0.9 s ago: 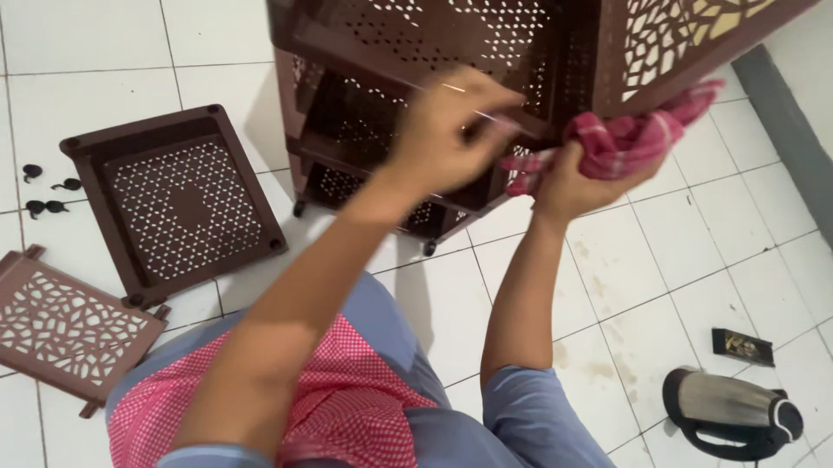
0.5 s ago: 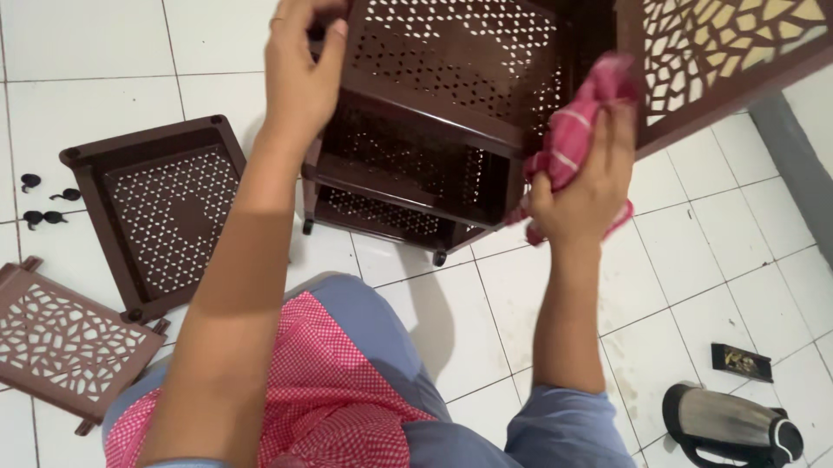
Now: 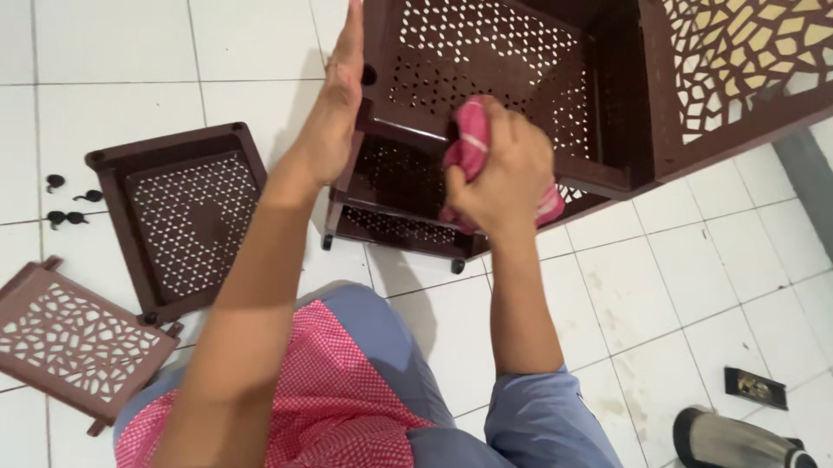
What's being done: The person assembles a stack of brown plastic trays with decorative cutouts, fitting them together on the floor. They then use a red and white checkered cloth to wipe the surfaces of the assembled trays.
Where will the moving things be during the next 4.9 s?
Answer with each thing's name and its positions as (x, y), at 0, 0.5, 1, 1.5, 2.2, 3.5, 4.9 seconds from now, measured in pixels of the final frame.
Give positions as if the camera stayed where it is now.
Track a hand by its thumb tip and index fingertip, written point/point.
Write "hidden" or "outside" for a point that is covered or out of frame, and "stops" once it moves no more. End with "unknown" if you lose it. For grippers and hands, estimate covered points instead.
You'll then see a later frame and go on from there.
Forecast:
red and white checkered cloth: (479, 153) (420, 155) (596, 86) (605, 92) (491, 44) (527, 95) (521, 176)
brown plastic stacked tray rack: (469, 110) (487, 117) (473, 114) (491, 121) (496, 157) (478, 124) (475, 161)
left hand: (343, 75)/(355, 3) (381, 130)/(354, 45) (443, 181)/(422, 130) (442, 176)/(421, 139) (452, 189)/(410, 85) (436, 173)/(419, 108) (389, 151)/(402, 87)
right hand: (458, 159)/(486, 99) (382, 170)/(396, 104) (620, 56)/(638, 14) (602, 60)/(621, 43) outside (509, 54)/(515, 30) (501, 178)/(541, 139)

